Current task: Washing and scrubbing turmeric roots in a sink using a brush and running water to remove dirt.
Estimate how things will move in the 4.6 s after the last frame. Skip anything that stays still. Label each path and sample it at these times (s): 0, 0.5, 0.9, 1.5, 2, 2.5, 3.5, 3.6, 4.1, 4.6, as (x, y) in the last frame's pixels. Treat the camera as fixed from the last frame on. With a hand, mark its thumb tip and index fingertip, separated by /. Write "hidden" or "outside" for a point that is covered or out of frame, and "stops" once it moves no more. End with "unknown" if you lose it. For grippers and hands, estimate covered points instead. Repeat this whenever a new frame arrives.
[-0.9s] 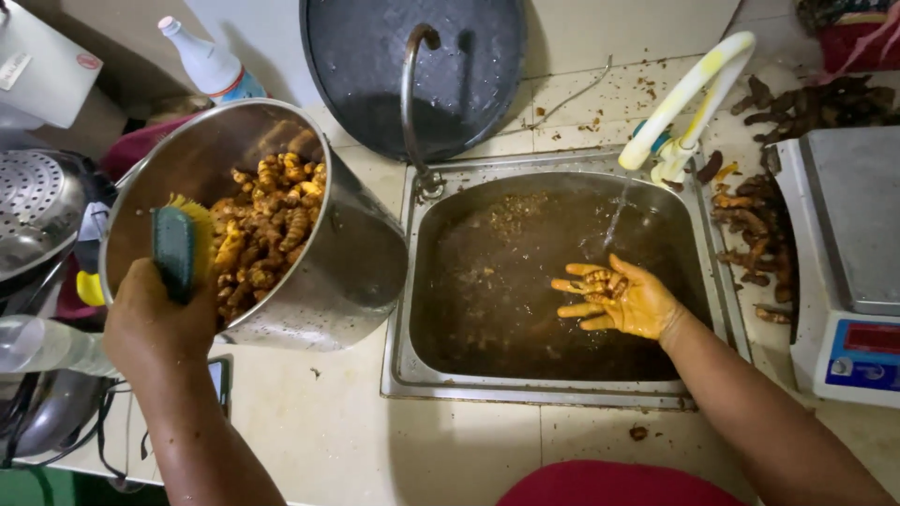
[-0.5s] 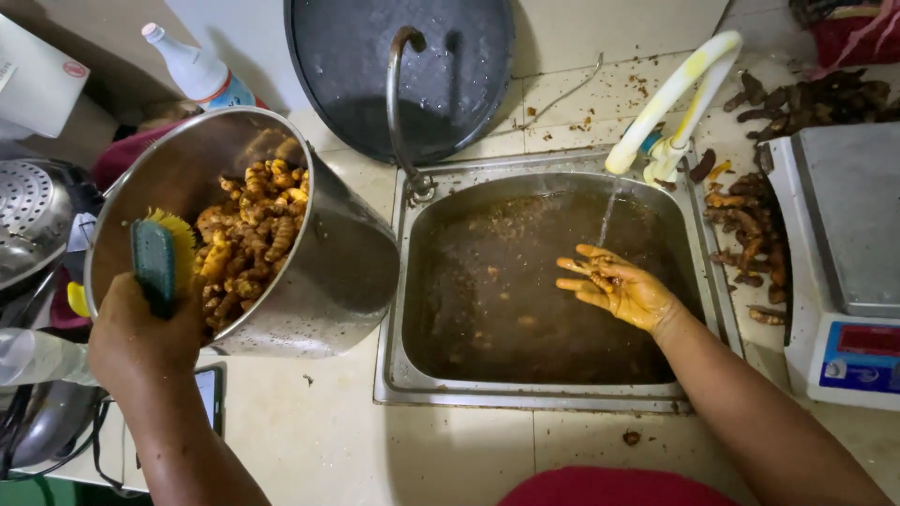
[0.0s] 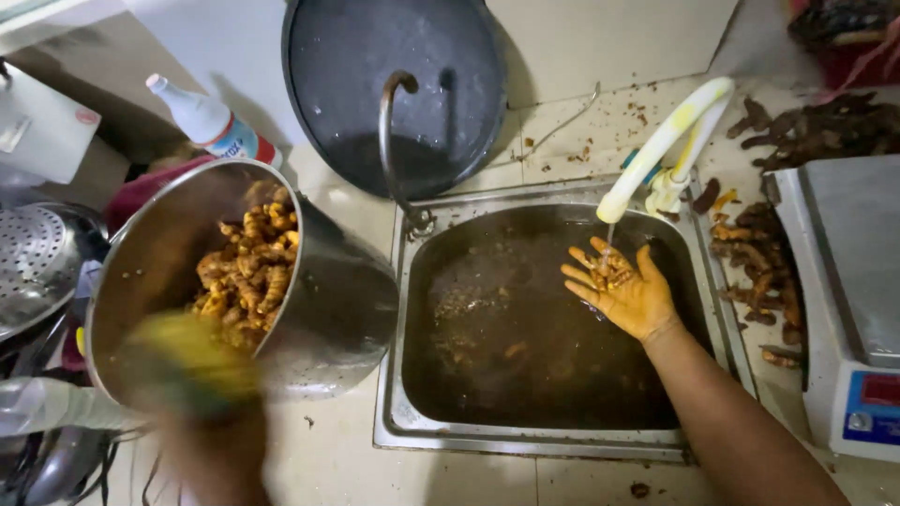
teal scrub brush with yellow bristles: (190, 365) (589, 264) (572, 272) (563, 259) (573, 264) (581, 279) (582, 277) (562, 260) (565, 285) (599, 292)
small knobbly turmeric root: (609, 273) (614, 266) (601, 273) (598, 274) (585, 291) (596, 280) (599, 281) (577, 291) (589, 274) (609, 267)
left hand: (243, 370)/(166, 348) (610, 286)/(598, 273) (606, 279)/(596, 278) (600, 270)/(587, 281) (574, 270)/(562, 238) (581, 303)/(570, 266) (587, 308)/(580, 268) (568, 284)/(556, 247) (564, 315)/(556, 277) (599, 321)/(595, 283)
right hand: (645, 242)/(594, 242) (643, 242)/(619, 248) (609, 256)/(606, 260) (594, 258)/(587, 247) (577, 283)/(574, 273) (588, 272)/(582, 265) (587, 278)/(586, 262) (568, 291)/(564, 275) (589, 268)/(584, 251) (610, 260)/(612, 244)

